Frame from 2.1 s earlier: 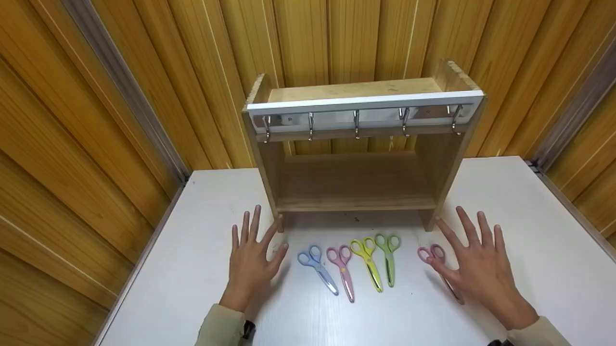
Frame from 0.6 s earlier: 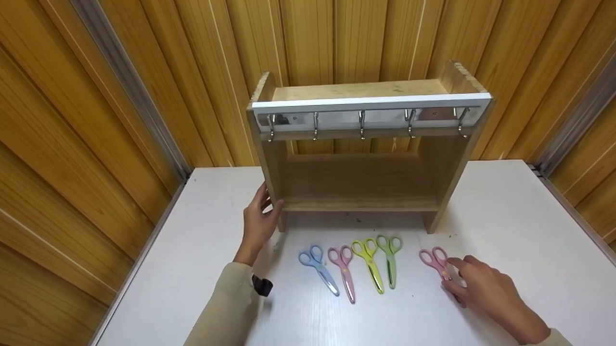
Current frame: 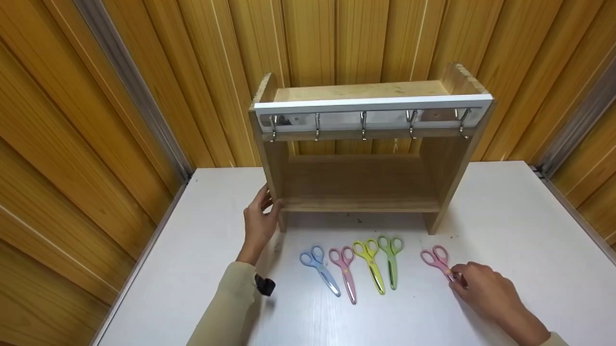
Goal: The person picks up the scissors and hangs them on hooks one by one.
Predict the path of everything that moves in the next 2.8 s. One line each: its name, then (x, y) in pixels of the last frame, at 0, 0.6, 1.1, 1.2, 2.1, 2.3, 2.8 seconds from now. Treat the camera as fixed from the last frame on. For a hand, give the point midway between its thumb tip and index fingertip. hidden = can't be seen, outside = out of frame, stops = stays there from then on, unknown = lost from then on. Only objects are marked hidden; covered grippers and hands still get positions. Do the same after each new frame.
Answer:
pink scissors: (443, 266) (445, 264) (448, 256) (453, 253) (467, 197) (468, 185) (462, 162)
right hand: (457, 286) (460, 282) (466, 274) (468, 270) (481, 214) (481, 202) (467, 179)

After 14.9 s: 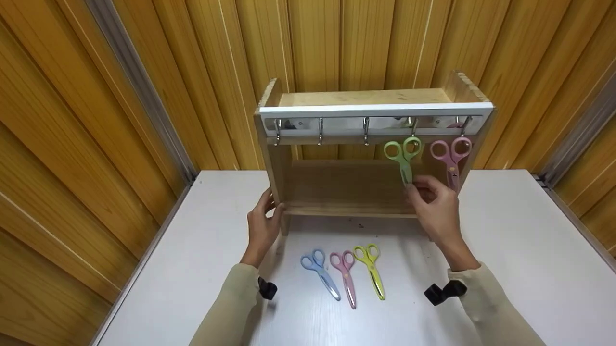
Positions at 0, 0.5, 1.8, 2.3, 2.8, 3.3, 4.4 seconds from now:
yellow scissors: (372, 267) (372, 267) (372, 267) (372, 267) (371, 267) (378, 269) (388, 272)
right hand: (413, 187) (413, 188) (396, 240) (386, 259) (386, 272) (404, 281) (416, 283)

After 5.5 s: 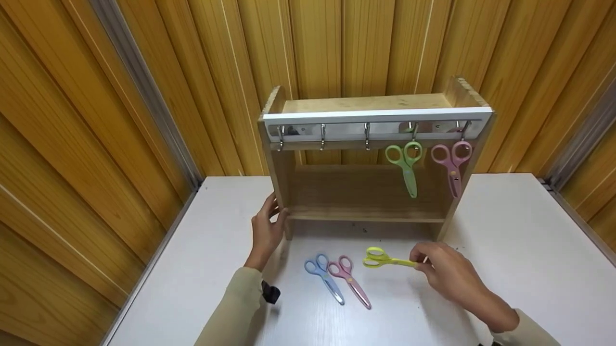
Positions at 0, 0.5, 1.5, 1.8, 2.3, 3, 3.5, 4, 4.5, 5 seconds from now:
yellow scissors: (389, 259) (380, 231) (370, 176) (366, 172) stops
right hand: (421, 271) (411, 243) (388, 198) (380, 196) (378, 195) (378, 192) (379, 194) (379, 194) (380, 195) (377, 206)

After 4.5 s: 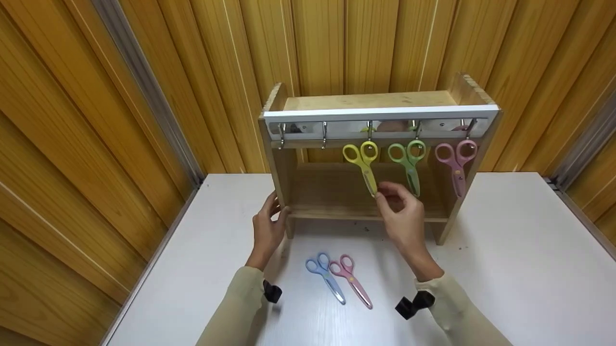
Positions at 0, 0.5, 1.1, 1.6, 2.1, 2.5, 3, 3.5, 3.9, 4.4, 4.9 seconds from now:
pink scissors: (349, 277) (349, 277) (349, 277) (350, 277) (351, 276) (352, 275) (354, 275) (354, 275) (354, 275) (356, 277) (352, 251)
right hand: (382, 194) (379, 205) (365, 256) (361, 279) (366, 290) (373, 291) (376, 290) (376, 290) (378, 287) (381, 284) (376, 263)

